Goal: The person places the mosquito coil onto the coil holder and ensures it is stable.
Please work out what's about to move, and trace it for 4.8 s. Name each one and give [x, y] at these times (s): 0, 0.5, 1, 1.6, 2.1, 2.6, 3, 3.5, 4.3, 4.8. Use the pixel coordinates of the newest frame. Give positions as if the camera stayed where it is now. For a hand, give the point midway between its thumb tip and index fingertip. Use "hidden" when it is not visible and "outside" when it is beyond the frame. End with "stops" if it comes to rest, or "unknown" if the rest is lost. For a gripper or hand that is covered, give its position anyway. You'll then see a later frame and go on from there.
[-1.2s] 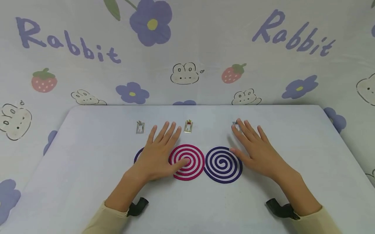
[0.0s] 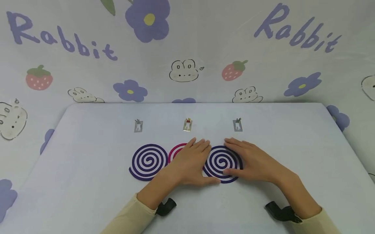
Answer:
purple spiral mosquito coil: [223, 164] [223, 163] [223, 164] [223, 163] [224, 161] [225, 152] [229, 139] [234, 128] [242, 113] [241, 115]
left hand: [216, 158] [215, 159] [215, 159] [215, 158] [216, 158] [219, 148] [221, 130] [223, 120] [231, 108] [231, 109]
right hand: [224, 153] [227, 160] [227, 161] [227, 158] [228, 157] [230, 149] [234, 138] [237, 128] [243, 106] [244, 107]

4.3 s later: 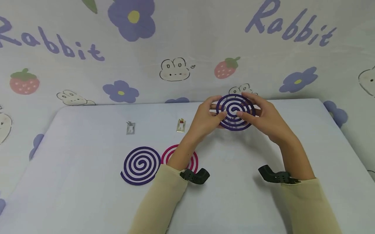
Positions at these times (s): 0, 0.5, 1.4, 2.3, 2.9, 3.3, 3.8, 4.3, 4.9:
purple spiral mosquito coil: [236, 112] [235, 113] [236, 116] [237, 118] stops

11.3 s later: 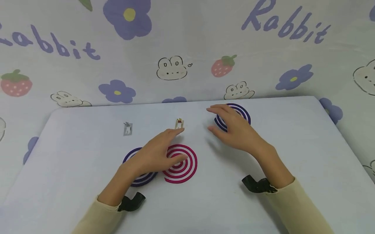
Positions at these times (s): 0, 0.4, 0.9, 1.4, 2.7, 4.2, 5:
pink spiral mosquito coil: [179, 163] [179, 163] [179, 163] [179, 163] [179, 163] [179, 152] [177, 136]
left hand: [188, 141] [181, 151] [177, 158] [177, 161] [177, 161] [177, 151] [174, 137]
right hand: [209, 119] [197, 136] [190, 149] [187, 157] [188, 157] [188, 149] [187, 135]

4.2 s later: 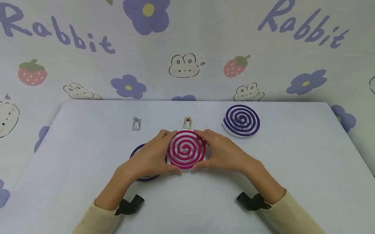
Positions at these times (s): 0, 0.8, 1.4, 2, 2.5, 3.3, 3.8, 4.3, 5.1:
pink spiral mosquito coil: [186, 150] [185, 134] [187, 122] [186, 114] [188, 116] [187, 115] [187, 114] [188, 115] [190, 116]
left hand: [184, 149] [183, 134] [185, 122] [183, 112] [182, 110] [181, 109] [182, 108] [184, 107] [186, 109]
right hand: [196, 147] [196, 133] [197, 121] [195, 110] [196, 111] [198, 107] stops

